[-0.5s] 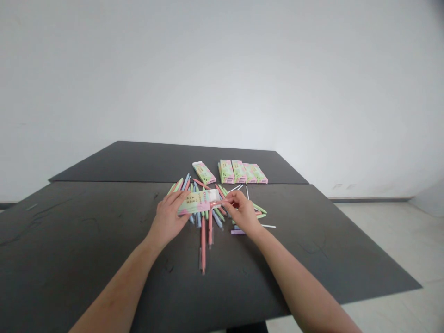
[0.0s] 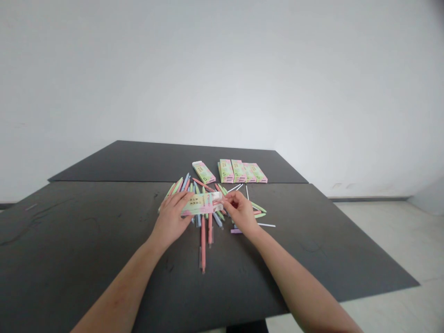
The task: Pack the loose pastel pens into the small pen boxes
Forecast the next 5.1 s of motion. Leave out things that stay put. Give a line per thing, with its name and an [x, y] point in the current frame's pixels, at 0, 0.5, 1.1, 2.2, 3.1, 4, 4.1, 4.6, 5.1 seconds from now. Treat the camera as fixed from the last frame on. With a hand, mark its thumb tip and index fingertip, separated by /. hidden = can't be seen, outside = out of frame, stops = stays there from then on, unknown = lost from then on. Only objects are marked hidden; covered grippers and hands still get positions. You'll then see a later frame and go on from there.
pink pen: [210, 227] [210, 227] [210, 227] [212, 226] [233, 185] [226, 200] [226, 200] [219, 202] [219, 202]
right hand: [222, 201]/[225, 200] [219, 207]/[215, 205] [217, 214]/[208, 206] [212, 232]/[206, 229] [235, 200]/[234, 191] [232, 203]/[228, 199] [230, 203]/[228, 200] [223, 205]/[218, 201] [223, 205]/[221, 201]

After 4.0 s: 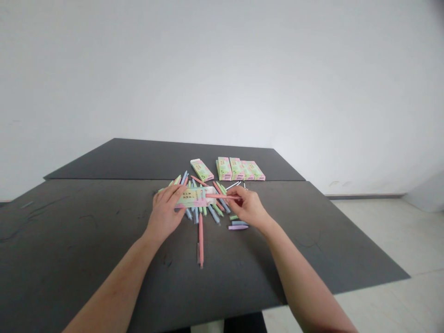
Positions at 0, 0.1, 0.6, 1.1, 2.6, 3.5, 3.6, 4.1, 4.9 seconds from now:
pink pen: [201, 240] [201, 240] [201, 240] [201, 240] [201, 240] [209, 238] [209, 238] [216, 228] [219, 220]
right hand: [229, 200]/[226, 197] [227, 200]/[226, 197] [221, 202]/[215, 198] [220, 202]/[219, 198] [215, 206]/[210, 204] [201, 227]/[207, 224] [205, 227]/[208, 225] [213, 218]/[210, 208] [218, 203]/[212, 203]

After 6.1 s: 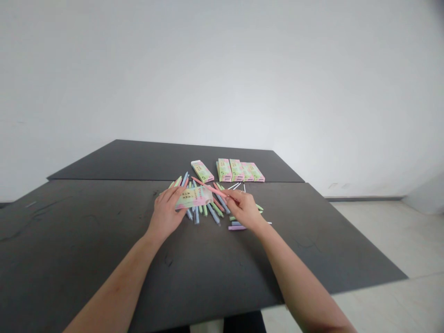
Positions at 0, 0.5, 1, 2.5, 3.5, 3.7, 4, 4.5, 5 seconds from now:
left hand: [183, 205]/[186, 189] [183, 205]/[186, 189] [185, 208]/[190, 192] [187, 209]/[192, 193] [188, 211]/[195, 195] [188, 211]/[194, 195] [186, 209]/[190, 192] [183, 205]/[185, 189] [184, 205]/[185, 188]
right hand: [227, 199]/[219, 194] [228, 200]/[225, 198] [222, 205]/[215, 200] [219, 205]/[212, 200] [214, 204]/[212, 202] [214, 204]/[211, 203] [230, 192]/[226, 192] [226, 198]/[224, 200] [227, 201]/[228, 203]

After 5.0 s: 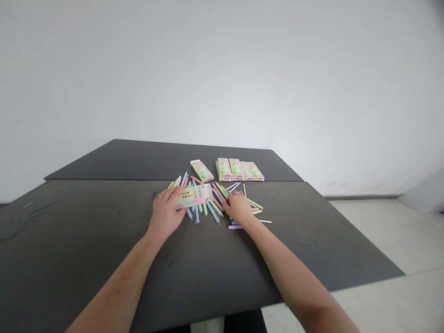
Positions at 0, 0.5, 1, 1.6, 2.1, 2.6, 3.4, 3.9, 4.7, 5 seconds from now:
pink pen: [220, 198] [220, 197] [223, 191] [226, 190] [221, 193] [216, 196] [214, 198] hidden hidden hidden
left hand: [183, 204]/[184, 188] [185, 205]/[187, 188] [185, 206]/[187, 189] [183, 205]/[185, 189] [183, 206]/[186, 189] [185, 207]/[189, 190] [187, 209]/[192, 192] [186, 209]/[192, 192] [181, 201]/[180, 184] [181, 201]/[180, 184]
right hand: [226, 200]/[228, 202] [226, 203]/[229, 206] [235, 196]/[234, 199] [247, 188]/[246, 194] [239, 193]/[238, 196] [229, 197]/[227, 199] [221, 202]/[214, 197] [219, 203]/[212, 199] [219, 206]/[218, 207] [220, 207]/[221, 208]

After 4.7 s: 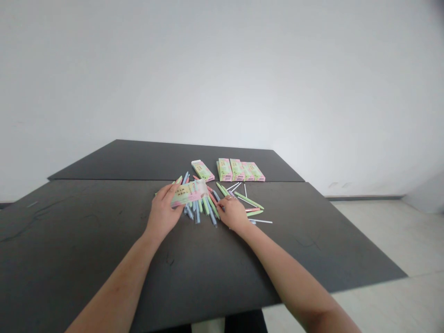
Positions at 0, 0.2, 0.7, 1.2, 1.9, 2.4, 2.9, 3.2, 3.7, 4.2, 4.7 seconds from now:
open pastel pen box: [189, 193] [189, 193] [190, 194] [189, 195] [189, 196] [189, 197] [193, 200] stops
pink pen: [216, 203] [216, 202] [219, 203] [228, 178] [225, 189] [220, 191] [213, 195] [212, 196] [210, 197] hidden hidden
left hand: [181, 201]/[181, 184] [181, 201]/[181, 184] [182, 202]/[182, 185] [182, 203]/[182, 186] [183, 203]/[184, 187] [184, 204]/[185, 188] [185, 206]/[189, 190] stops
right hand: [219, 206]/[218, 208] [221, 207]/[222, 208] [226, 209]/[228, 210] [248, 182]/[246, 182] [245, 190]/[242, 188] [239, 192]/[235, 190] [221, 199]/[221, 195] [216, 201]/[217, 197] [217, 200]/[213, 198] [213, 204]/[209, 202] [222, 206]/[215, 198]

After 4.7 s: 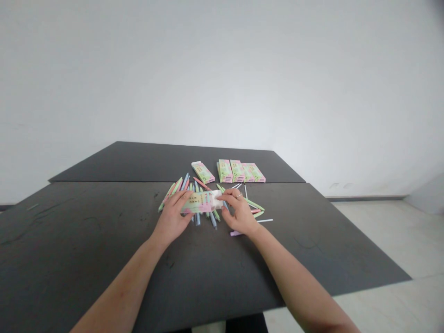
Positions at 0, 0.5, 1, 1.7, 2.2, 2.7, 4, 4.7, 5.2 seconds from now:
right hand: [224, 208]/[217, 200] [218, 208]/[216, 205] [218, 207]/[214, 199] [222, 200]/[216, 193] [217, 202]/[212, 195] [218, 202]/[212, 199] [219, 203]/[214, 192] stops

